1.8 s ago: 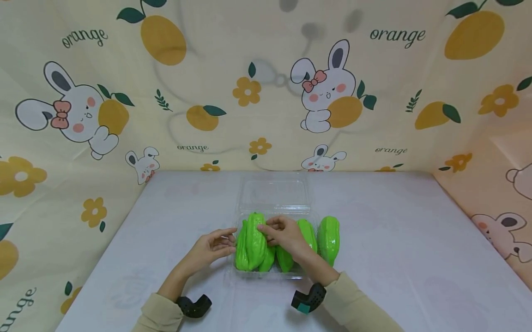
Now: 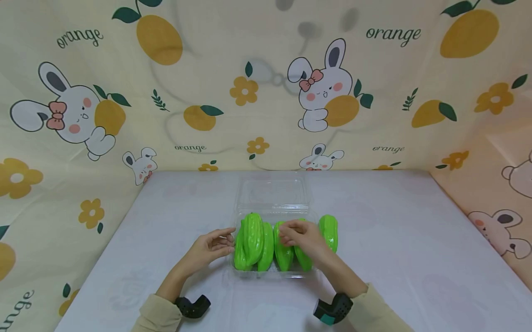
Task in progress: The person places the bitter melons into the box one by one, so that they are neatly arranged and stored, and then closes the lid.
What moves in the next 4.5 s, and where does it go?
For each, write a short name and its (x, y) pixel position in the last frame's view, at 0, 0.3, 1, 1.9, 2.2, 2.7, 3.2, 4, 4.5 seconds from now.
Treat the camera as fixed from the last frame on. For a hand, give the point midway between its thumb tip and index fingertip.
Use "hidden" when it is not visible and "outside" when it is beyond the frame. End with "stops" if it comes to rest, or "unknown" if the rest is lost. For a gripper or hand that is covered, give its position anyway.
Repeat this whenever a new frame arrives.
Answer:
right hand: (285, 227) (292, 227) (314, 225) (341, 224) (346, 225) (344, 229) (341, 232) (338, 234) (342, 232)

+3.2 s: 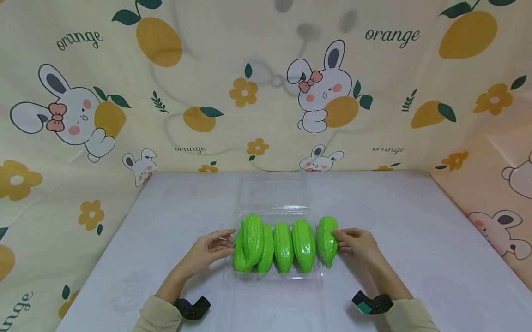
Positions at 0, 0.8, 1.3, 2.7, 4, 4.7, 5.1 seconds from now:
green bitter melon: (327, 241) (326, 240) (330, 238) (339, 226) (314, 235) (307, 237) (300, 239)
right hand: (341, 233) (338, 235) (342, 233) (351, 221) (326, 229) (318, 231) (312, 232)

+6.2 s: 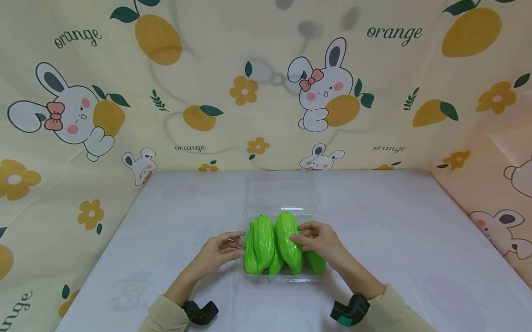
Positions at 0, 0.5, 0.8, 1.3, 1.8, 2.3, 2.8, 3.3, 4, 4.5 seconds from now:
left hand: (250, 243) (249, 243) (249, 243) (249, 243) (249, 243) (244, 233) (239, 217) (243, 207) (244, 200) (247, 200)
right hand: (299, 233) (296, 233) (296, 234) (300, 233) (312, 224) (325, 211) (328, 204) (330, 201) (327, 201) (325, 201)

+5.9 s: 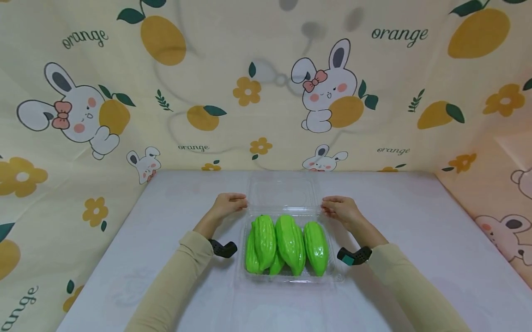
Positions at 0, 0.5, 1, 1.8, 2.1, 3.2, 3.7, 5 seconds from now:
left hand: (251, 200) (251, 198) (251, 197) (250, 196) (250, 196) (249, 187) (249, 181) (248, 191)

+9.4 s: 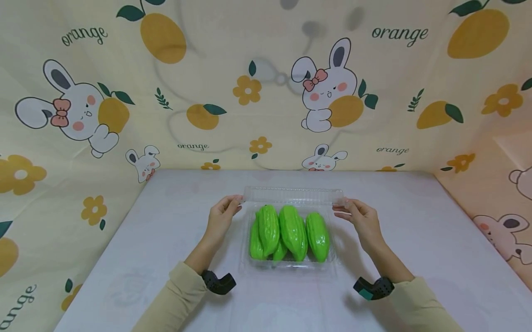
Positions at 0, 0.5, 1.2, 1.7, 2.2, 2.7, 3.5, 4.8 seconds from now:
left hand: (246, 198) (249, 197) (248, 203) (248, 208) (248, 212) (250, 215) (251, 224) (252, 229)
right hand: (344, 200) (343, 198) (348, 205) (352, 212) (352, 215) (352, 222) (348, 233) (344, 247)

